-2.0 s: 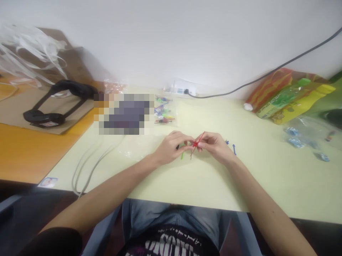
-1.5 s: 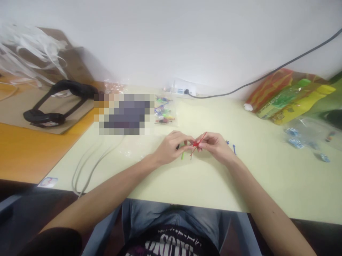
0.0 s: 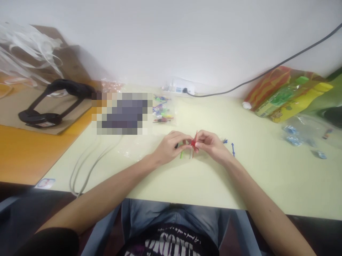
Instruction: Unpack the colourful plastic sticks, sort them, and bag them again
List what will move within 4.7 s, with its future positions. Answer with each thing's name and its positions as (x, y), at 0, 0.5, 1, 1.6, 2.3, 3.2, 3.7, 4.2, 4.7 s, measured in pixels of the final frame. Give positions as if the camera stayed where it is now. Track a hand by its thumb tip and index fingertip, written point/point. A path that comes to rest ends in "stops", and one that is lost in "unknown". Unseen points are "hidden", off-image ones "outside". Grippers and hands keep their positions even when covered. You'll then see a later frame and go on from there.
red plastic stick with round centre: (194, 143) (196, 141) (202, 147) (196, 148) hidden hidden (196, 150) stops
small round blue plastic piece: (225, 141) (225, 141) (225, 141) (226, 143) (214, 163) (202, 159) (201, 157) (200, 154) (198, 152)
left hand: (192, 147)/(193, 143) (196, 145)/(195, 142) (202, 151)/(201, 147) (195, 151)/(195, 145) (204, 165)/(211, 158) (201, 163)/(205, 158) (200, 161)/(206, 155) (199, 158)/(203, 154) (197, 157)/(203, 152)
right hand: (195, 146)/(197, 145) (197, 143)/(199, 143) (239, 127)/(242, 129) (223, 145)/(222, 142) (211, 165)/(213, 148) (230, 165)/(233, 160) (232, 150)/(233, 152) (235, 148)/(236, 148) (236, 144)/(235, 146)

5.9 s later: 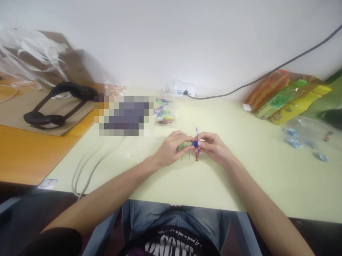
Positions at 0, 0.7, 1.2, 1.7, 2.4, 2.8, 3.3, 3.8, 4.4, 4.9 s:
blue plastic stick: (197, 143) (197, 143) (197, 144) (197, 142) (197, 144) (198, 145) (198, 145) (213, 144) (209, 148) (205, 148)
small round blue plastic piece: (196, 144) (194, 142) (194, 144) (196, 142) (196, 144) (197, 145) (197, 145) (214, 143) (208, 147) (204, 147)
left hand: (194, 149)/(195, 142) (191, 147)/(195, 140) (192, 147)/(195, 142) (194, 147)/(196, 140) (194, 150)/(197, 141) (195, 150)/(197, 141) (196, 151)/(197, 142) (189, 144)/(193, 132) (178, 131)/(181, 122) (159, 115)/(162, 113)
right hand: (198, 145)/(197, 142) (197, 145)/(196, 143) (197, 145)/(197, 144) (198, 144)/(198, 142) (197, 140)/(199, 143) (198, 139)/(200, 144) (198, 138)/(199, 145) (210, 138)/(212, 143) (206, 141)/(208, 137) (209, 134)/(209, 135)

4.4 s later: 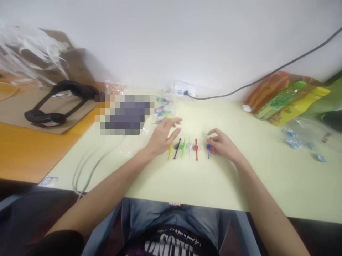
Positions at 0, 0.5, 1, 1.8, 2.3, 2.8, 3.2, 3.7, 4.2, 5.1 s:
yellow plastic stick with round centre: (170, 150) (170, 150) (170, 150) (172, 153) (174, 171) (170, 165) (176, 161) (162, 162) (165, 157) (159, 158)
clear plastic bag: (131, 146) (131, 146) (143, 142) (132, 159) (145, 159) (144, 155) (140, 155) (141, 159) (146, 160) (145, 167)
left hand: (179, 130)/(182, 122) (160, 114)/(163, 112) (152, 152)/(154, 140) (141, 162)/(144, 156) (125, 169)/(157, 158) (145, 161)/(158, 150) (146, 160)/(155, 151) (147, 160)/(159, 146) (140, 158)/(154, 154) unknown
right hand: (207, 141)/(209, 137) (210, 133)/(209, 135) (167, 161)/(174, 165) (182, 164)/(181, 166) (189, 177)/(187, 181) (182, 167)/(182, 174) (189, 163)/(190, 171) (175, 162)/(173, 169) (177, 158)/(174, 163) (171, 156)/(168, 159)

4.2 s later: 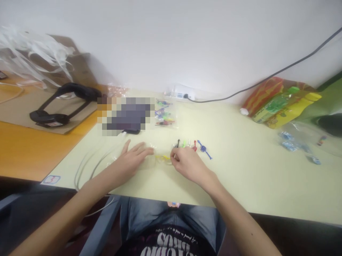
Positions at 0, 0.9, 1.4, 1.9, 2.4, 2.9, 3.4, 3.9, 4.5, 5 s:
yellow plastic stick with round centre: (165, 157) (159, 158) (152, 163) (149, 168) (139, 174) (139, 168) (140, 159) (140, 160) (141, 160) (138, 163)
black plastic stick with round centre: (177, 144) (177, 144) (177, 144) (177, 144) (177, 144) (179, 147) (172, 148) (171, 155) (155, 150) (143, 160)
clear plastic bag: (146, 159) (145, 166) (143, 171) (146, 164) (144, 169) (147, 163) (150, 155) (150, 155) (152, 157) (149, 158)
right hand: (176, 158)/(173, 163) (170, 156)/(167, 159) (163, 157)/(158, 160) (162, 163)/(157, 163) (153, 170)/(153, 167) (174, 153)/(176, 156) (179, 158)/(178, 161) (186, 154)/(185, 160) (169, 150)/(167, 155) (160, 158)/(155, 160)

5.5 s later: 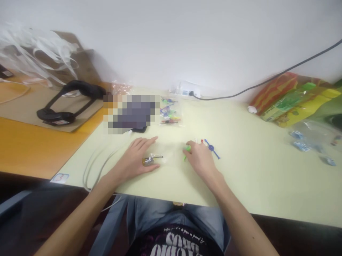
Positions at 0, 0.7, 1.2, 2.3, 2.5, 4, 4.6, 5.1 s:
green plastic stick with round centre: (188, 149) (168, 152) (168, 153) (152, 150) (153, 149) (148, 156) stops
white plastic stick with round centre: (196, 145) (196, 145) (196, 145) (196, 145) (196, 145) (196, 145) (172, 153) (154, 152)
right hand: (187, 151)/(186, 149) (180, 153)/(170, 150) (183, 156)/(181, 159) (161, 152)/(158, 152) (164, 148)/(160, 149) (198, 160)/(201, 164) (187, 152)/(189, 161) (169, 151)/(170, 156)

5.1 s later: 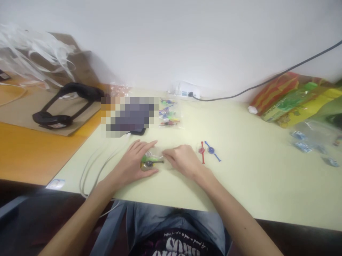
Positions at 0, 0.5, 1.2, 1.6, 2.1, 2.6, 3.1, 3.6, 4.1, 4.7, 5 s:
red plastic stick with round centre: (203, 151) (198, 153) (155, 155) (147, 153) (151, 153) (153, 150) (157, 151) (188, 153) (210, 124) (196, 134) (188, 140)
blue plastic stick: (212, 151) (212, 151) (212, 151) (208, 150) (204, 148) (160, 157) (161, 157) (186, 149) (204, 128) (193, 138) (189, 140)
small round blue plastic piece: (211, 150) (211, 150) (211, 150) (207, 150) (203, 149) (158, 158) (158, 157) (183, 151) (201, 130) (191, 142) (188, 142)
yellow plastic stick with round centre: (144, 166) (145, 166) (145, 167) (144, 167) (144, 166) (144, 166) (148, 164) (181, 166) (206, 135) (197, 148) (191, 156)
black plastic stick with round centre: (151, 164) (151, 163) (151, 164) (150, 162) (151, 163) (150, 163) (153, 161) (184, 159) hidden hidden hidden
green plastic stick with round centre: (146, 160) (146, 159) (145, 159) (144, 160) (146, 160) (145, 160) (149, 160) (177, 161) (203, 138) (192, 150) (187, 151)
white plastic stick with round centre: (153, 156) hidden hidden hidden hidden hidden hidden hidden hidden hidden (182, 151)
clear plastic bag: (154, 159) (157, 158) (155, 158) (157, 158) (159, 158) (157, 158) (165, 155) (182, 158) (201, 132) (191, 142) (188, 147)
left hand: (157, 168)/(158, 142) (157, 168)/(157, 142) (158, 168)/(157, 141) (157, 169)/(157, 142) (157, 168)/(158, 142) (158, 169)/(158, 141) (161, 163)/(161, 140) (175, 149)/(170, 132) (195, 121)/(198, 123) (190, 124)/(191, 124) (189, 125)/(187, 128)
right hand: (169, 155)/(170, 160) (208, 162)/(206, 166) (166, 152)/(165, 154) (196, 151)/(196, 150) (216, 158)/(215, 160) (171, 156)/(170, 158) (187, 152)/(185, 148) (198, 144)/(195, 148) (222, 123)/(218, 127) (218, 132)/(210, 130) (205, 133)/(206, 136)

